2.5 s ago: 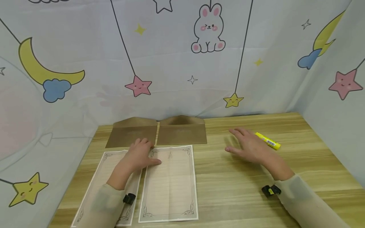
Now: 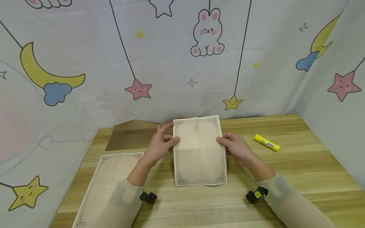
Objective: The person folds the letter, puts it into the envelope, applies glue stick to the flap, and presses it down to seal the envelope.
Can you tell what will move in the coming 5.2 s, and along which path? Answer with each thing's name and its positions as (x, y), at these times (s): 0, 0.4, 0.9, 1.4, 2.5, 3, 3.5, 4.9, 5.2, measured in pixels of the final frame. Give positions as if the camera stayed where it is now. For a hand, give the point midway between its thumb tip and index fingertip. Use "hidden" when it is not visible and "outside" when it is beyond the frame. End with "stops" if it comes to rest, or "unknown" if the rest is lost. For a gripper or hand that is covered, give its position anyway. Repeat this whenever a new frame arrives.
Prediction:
cream letter paper with ornate border: (199, 151) (200, 144) (202, 142) (200, 147) (208, 155) (206, 164) (202, 145) stops
left hand: (174, 131) (182, 141) (181, 139) (179, 139) (187, 149) (193, 152) (187, 142) stops
right hand: (213, 139) (216, 134) (213, 132) (214, 134) (209, 130) (202, 134) (211, 125) (213, 136) (209, 134)

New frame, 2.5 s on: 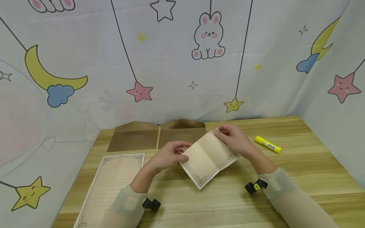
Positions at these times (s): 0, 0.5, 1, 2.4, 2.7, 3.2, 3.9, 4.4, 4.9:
cream letter paper with ornate border: (209, 157) (206, 166) (202, 148) (203, 148) (204, 149) (204, 152) (200, 149) (200, 148) (202, 152)
left hand: (188, 151) (193, 154) (187, 144) (186, 140) (187, 142) (192, 144) (186, 139) (185, 139) (190, 141)
right hand: (210, 133) (202, 136) (212, 127) (214, 139) (210, 137) (193, 139) (202, 140) (211, 140) (196, 139)

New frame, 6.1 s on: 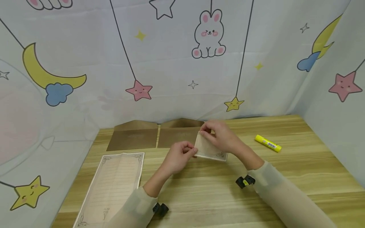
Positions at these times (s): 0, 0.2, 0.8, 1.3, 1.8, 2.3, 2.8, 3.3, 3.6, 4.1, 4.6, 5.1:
cream letter paper with ornate border: (209, 148) (207, 151) (200, 138) (197, 131) (200, 131) (210, 131) (222, 134) (227, 137) stops
brown envelope: (180, 134) (180, 134) (180, 134) (180, 134) (180, 134) (180, 134) (180, 134) (181, 140) (184, 146) (190, 166) (187, 173) (189, 172)
left hand: (194, 149) (194, 146) (184, 139) (186, 139) (188, 141) (173, 135) (168, 135) (172, 141) (172, 144) (174, 155) (170, 155) (169, 158)
right hand: (197, 134) (196, 137) (208, 122) (204, 133) (205, 132) (215, 130) (226, 133) (231, 135) stops

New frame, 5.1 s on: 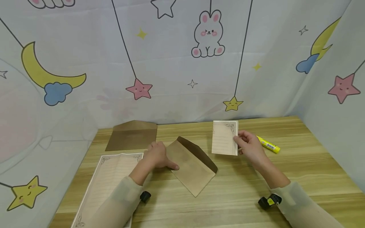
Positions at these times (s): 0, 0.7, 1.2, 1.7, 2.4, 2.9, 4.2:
cream letter paper with ornate border: (225, 137) (219, 136) (211, 134) (209, 137) (205, 141) (205, 141) (205, 132)
brown envelope: (190, 165) (185, 152) (187, 149) (189, 147) (190, 145) (189, 145) (197, 145)
left hand: (168, 158) (166, 139) (169, 137) (170, 137) (172, 135) (173, 135) (180, 137)
right hand: (230, 136) (224, 134) (216, 134) (214, 136) (207, 135) (204, 137) (203, 138)

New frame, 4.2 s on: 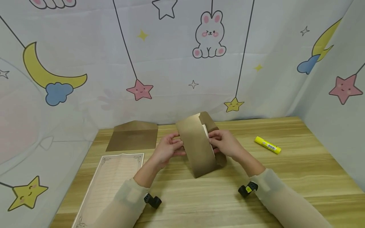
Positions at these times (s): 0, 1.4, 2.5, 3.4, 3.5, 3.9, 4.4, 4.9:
brown envelope: (200, 145) (201, 146) (192, 137) (193, 136) (194, 137) (201, 147) (205, 155) (205, 156)
left hand: (181, 138) (184, 141) (177, 138) (177, 138) (175, 139) (171, 143) (175, 152) (177, 154)
right hand: (204, 138) (205, 140) (216, 132) (209, 144) (210, 144) (219, 148) (223, 149) (224, 151)

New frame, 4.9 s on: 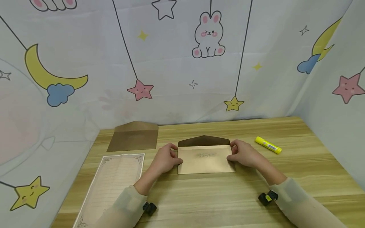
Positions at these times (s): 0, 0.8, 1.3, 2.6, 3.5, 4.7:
yellow glue stick: (269, 145) (269, 145) hidden (240, 135) (197, 143) (196, 144)
left hand: (177, 154) (177, 152) (175, 134) (183, 139) (195, 146) (191, 146)
right hand: (225, 151) (226, 149) (243, 135) (234, 131) (197, 141) (198, 143)

